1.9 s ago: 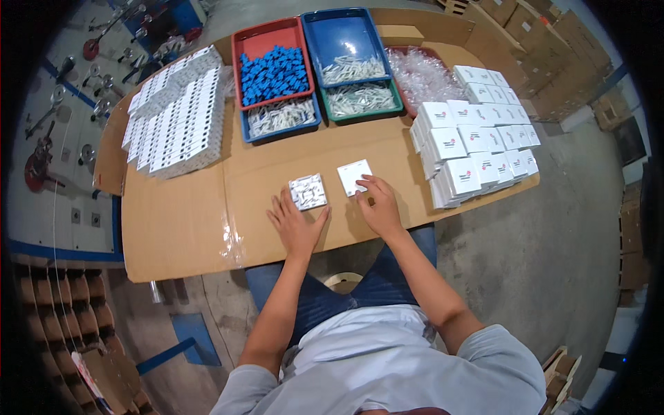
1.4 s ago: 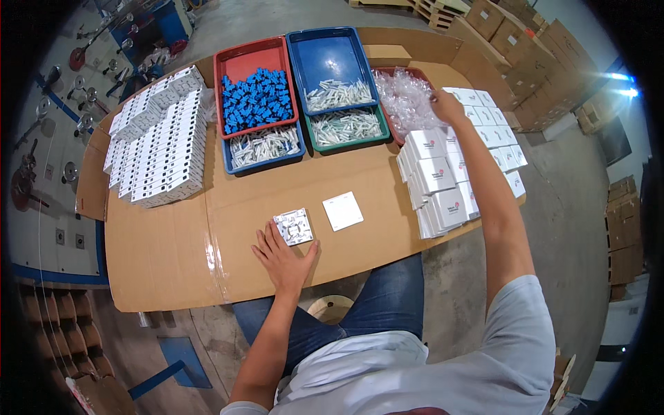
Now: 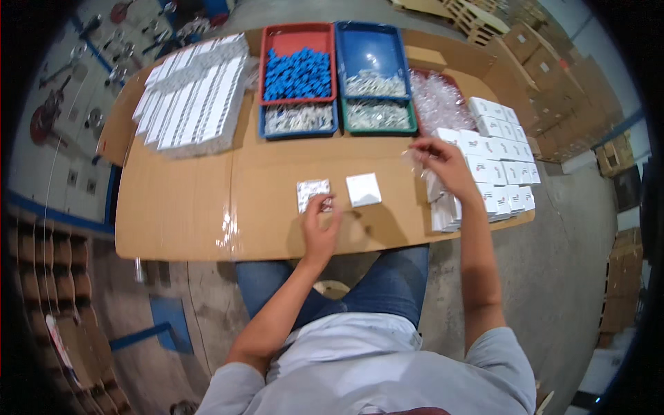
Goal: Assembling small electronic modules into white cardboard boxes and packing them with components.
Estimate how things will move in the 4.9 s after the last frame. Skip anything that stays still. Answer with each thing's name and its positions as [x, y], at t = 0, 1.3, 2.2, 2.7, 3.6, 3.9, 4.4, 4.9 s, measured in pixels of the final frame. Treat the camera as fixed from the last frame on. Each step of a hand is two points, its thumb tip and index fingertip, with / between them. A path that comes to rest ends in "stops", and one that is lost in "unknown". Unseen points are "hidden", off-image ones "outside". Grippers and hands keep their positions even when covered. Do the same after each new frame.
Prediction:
small clear plastic bag: [414, 158] [341, 223] [344, 220] [343, 221] [340, 242] stops
left hand: [338, 210]/[330, 196] [325, 213]/[316, 213] [357, 237]/[354, 232] [331, 219]/[335, 216] [342, 251]/[340, 228] stops
right hand: [418, 156]/[413, 148] [362, 226]/[356, 225] [361, 221]/[358, 210] [356, 225]/[356, 216] [350, 243]/[346, 237] [351, 247]/[349, 240] [350, 247]/[342, 238] [352, 240]/[344, 232]

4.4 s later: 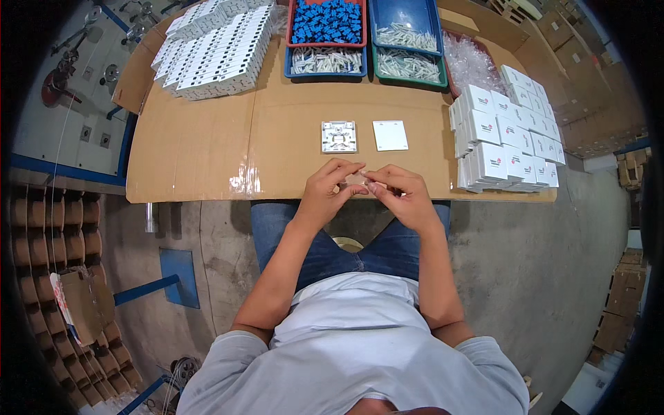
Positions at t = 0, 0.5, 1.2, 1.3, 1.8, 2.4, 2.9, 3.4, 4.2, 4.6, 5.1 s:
small clear plastic bag: [359, 182] [362, 182] [367, 181] [355, 169] [312, 156] [315, 159] [315, 158] [311, 157] [315, 152] [323, 151] [316, 154]
small white plastic piece: hidden hidden hidden hidden hidden hidden hidden [408, 38] [396, 60] [326, 145] hidden
left hand: [362, 187]/[362, 163] [361, 189]/[361, 168] [380, 201]/[376, 164] [365, 181]/[357, 154] [323, 153]/[314, 143] [327, 157]/[316, 146] [328, 156]/[317, 146] [325, 154]/[314, 144] [325, 152]/[313, 139] [333, 156]/[323, 139] [315, 149]/[317, 139]
right hand: [374, 187]/[366, 176] [378, 178]/[369, 170] [374, 166]/[363, 160] [373, 164]/[363, 160] [420, 59]/[416, 58] [395, 46]/[396, 46] [394, 47]/[397, 43] [407, 38]/[410, 38] [393, 61]/[389, 54] [333, 144]/[332, 139] [380, 124]/[377, 124]

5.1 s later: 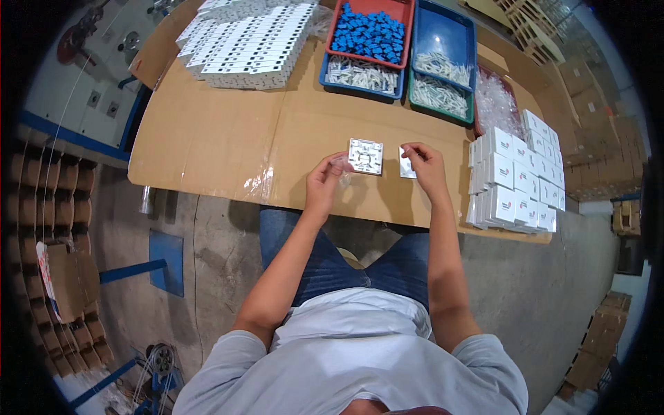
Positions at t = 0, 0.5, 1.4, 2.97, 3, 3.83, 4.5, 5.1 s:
small clear plastic bag: [341, 170] [343, 186] [347, 178] [351, 178] [350, 178] [347, 176] [340, 180] [341, 180]
left hand: [342, 165]/[344, 155] [333, 166]/[358, 177] [332, 158]/[359, 170] [338, 162]/[364, 169] [339, 162]/[364, 169] [334, 160]/[358, 168] [330, 162]/[354, 169] [331, 162]/[353, 170]
right hand: [406, 150]/[403, 149] [434, 100]/[435, 100] [372, 157]/[372, 154] [358, 79]/[361, 77] [358, 79]/[362, 78] [360, 163]/[360, 161] [410, 126]/[409, 125] [429, 103]/[428, 100]

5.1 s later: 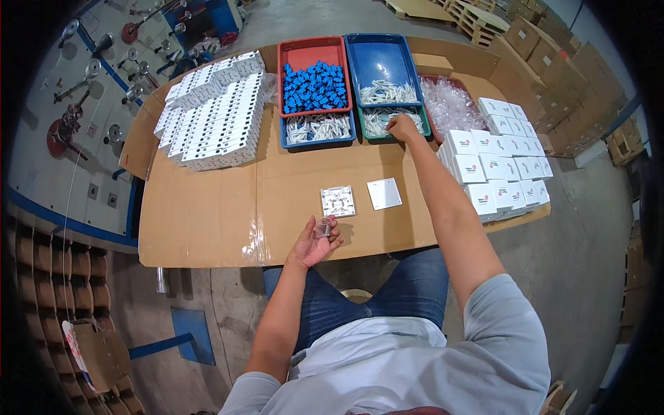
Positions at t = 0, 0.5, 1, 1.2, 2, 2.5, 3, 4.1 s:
small white plastic piece: hidden [390, 130] [328, 214] [323, 219] hidden hidden hidden hidden
small white plastic piece: hidden hidden hidden hidden hidden [409, 92] [417, 116] hidden
left hand: [310, 216]/[332, 217] [312, 215]/[333, 217] [315, 214]/[337, 215] [315, 214]/[334, 215] [311, 218]/[333, 220] [308, 221]/[332, 223] [307, 218]/[332, 220] [328, 227]/[344, 226]
right hand: [390, 129]/[388, 128] [390, 129]/[389, 126] [333, 212]/[330, 203] [330, 216]/[325, 208] [375, 125]/[376, 122] [408, 93]/[410, 92] [418, 116]/[418, 114] [339, 228]/[338, 223]

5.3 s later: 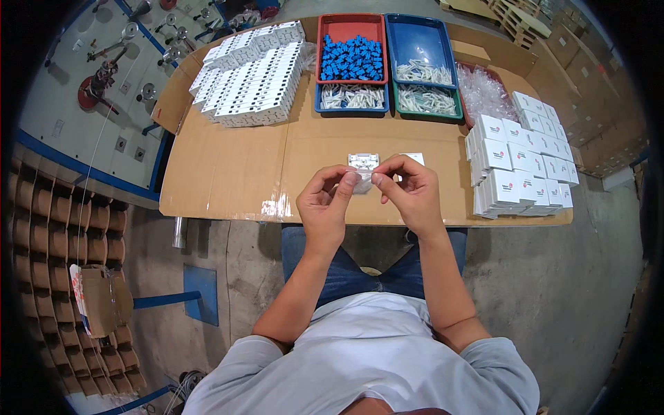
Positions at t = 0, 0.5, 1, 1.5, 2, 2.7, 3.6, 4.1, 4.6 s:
small clear plastic bag: [362, 182] [363, 181] [364, 183] [358, 186] [358, 196] [360, 220] [362, 165] stops
left hand: [352, 177]/[351, 170] [355, 174]/[353, 167] [360, 179]/[359, 174] [359, 182]/[357, 175] [354, 179]/[357, 176] [355, 212]/[362, 214] [357, 172]/[358, 166] [355, 176]/[356, 168] [355, 187]/[357, 174]
right hand: [374, 178]/[374, 172] [370, 180]/[370, 173] [370, 181]/[370, 176] [368, 182]/[368, 177] [368, 186]/[369, 182] [371, 217]/[366, 214] [371, 169]/[372, 166] [372, 168]/[371, 167] [373, 172]/[374, 172]

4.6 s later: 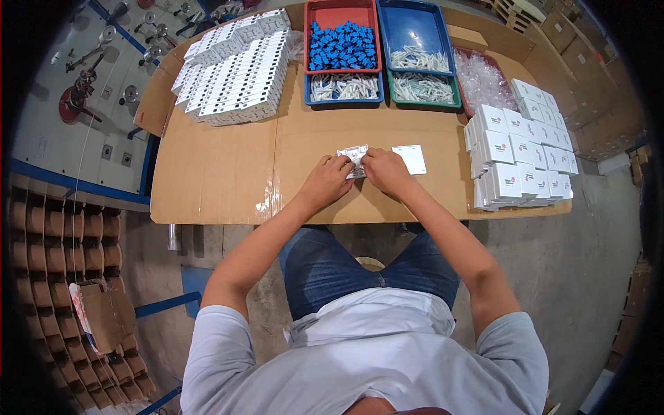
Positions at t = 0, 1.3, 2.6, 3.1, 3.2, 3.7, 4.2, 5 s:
blue plastic connector: hidden hidden [350, 35] [356, 84] [363, 106] [356, 155] [347, 161] [348, 162]
left hand: [351, 183]/[353, 169] [323, 166]/[303, 150] [321, 171]/[306, 154] [319, 173]/[305, 156] [320, 171]/[305, 154] stops
right hand: [370, 166]/[370, 165] [376, 102]/[381, 85] [348, 39]/[347, 32] [361, 91]/[365, 79] [363, 112]/[369, 100] [356, 163]/[358, 148] [352, 168]/[348, 153] [357, 167]/[353, 153]

